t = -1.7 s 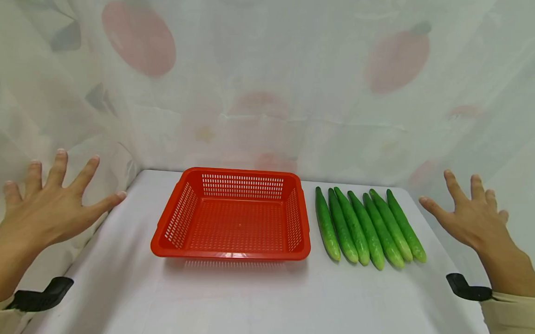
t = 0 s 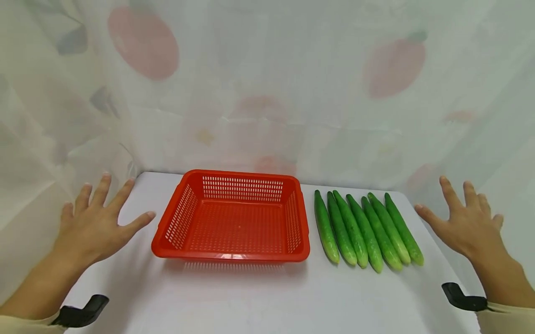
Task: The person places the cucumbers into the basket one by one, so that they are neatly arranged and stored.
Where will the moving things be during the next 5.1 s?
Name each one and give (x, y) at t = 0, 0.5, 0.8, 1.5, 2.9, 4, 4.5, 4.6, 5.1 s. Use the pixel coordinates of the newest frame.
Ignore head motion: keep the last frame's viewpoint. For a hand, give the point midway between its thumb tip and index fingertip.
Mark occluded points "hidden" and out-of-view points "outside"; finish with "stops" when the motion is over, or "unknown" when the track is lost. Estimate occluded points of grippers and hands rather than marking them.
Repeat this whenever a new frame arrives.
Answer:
left hand: (134, 196) (148, 209) (155, 215) (167, 223) (173, 233) stops
right hand: (430, 193) (428, 196) (426, 198) (421, 206) (414, 217) (420, 227) (418, 230) (417, 232) (412, 238)

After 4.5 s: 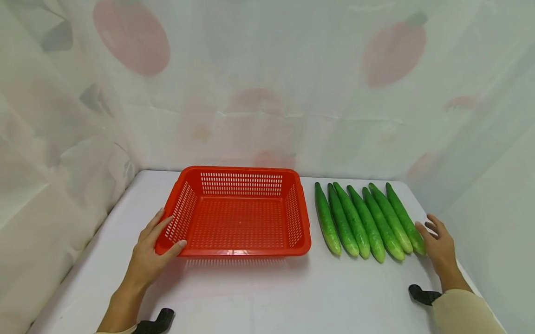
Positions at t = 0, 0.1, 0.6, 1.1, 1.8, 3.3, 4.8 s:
green cucumber: (405, 219) (405, 219) (404, 218) (404, 216) (412, 215) (404, 199) (382, 190)
right hand: (420, 219) (419, 221) (414, 228) (413, 230) (422, 228) (417, 213) (399, 204)

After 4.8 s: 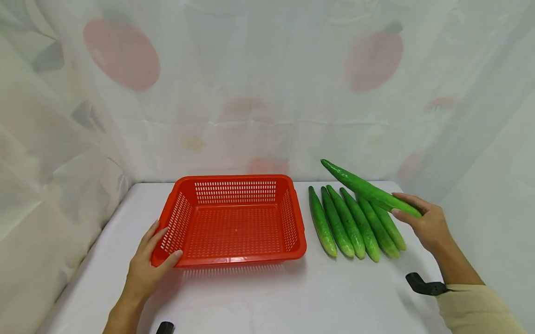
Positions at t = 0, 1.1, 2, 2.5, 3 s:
green cucumber: (370, 191) (341, 186) (317, 181) (298, 178) (280, 177)
right hand: (389, 203) (364, 195) (341, 187) (322, 183) (304, 181)

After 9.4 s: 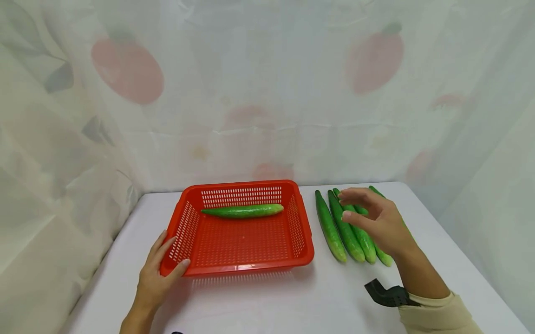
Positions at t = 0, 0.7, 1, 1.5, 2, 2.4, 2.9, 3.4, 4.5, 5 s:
green cucumber: (393, 215) (393, 215) (393, 215) (393, 215) (393, 215) (393, 215) (393, 215) (395, 219) (406, 216) (406, 208)
right hand: (339, 206) (391, 208) (415, 208) (429, 208) (425, 217) (416, 224) (407, 230) (411, 233) (423, 231) (426, 226)

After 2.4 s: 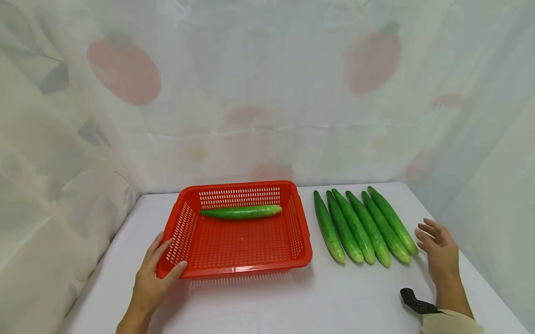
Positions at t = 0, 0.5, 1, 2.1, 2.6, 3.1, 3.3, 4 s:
green cucumber: (394, 220) (394, 220) (394, 220) (405, 217) (405, 209) (400, 203) (397, 200) (390, 197)
right hand: (415, 224) (406, 231) (410, 234) (422, 232) (425, 227) (422, 220) (421, 218) (416, 214)

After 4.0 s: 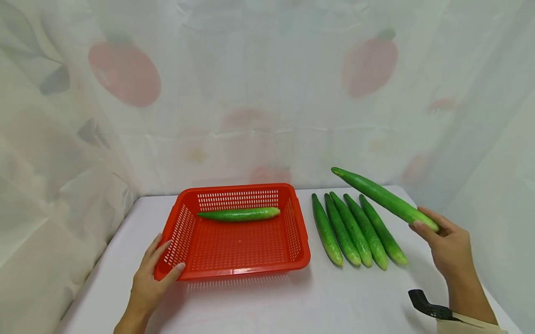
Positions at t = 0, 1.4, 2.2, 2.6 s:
green cucumber: (386, 199) (338, 190) (307, 194) (284, 198)
right hand: (412, 217) (368, 203) (336, 203) (315, 204)

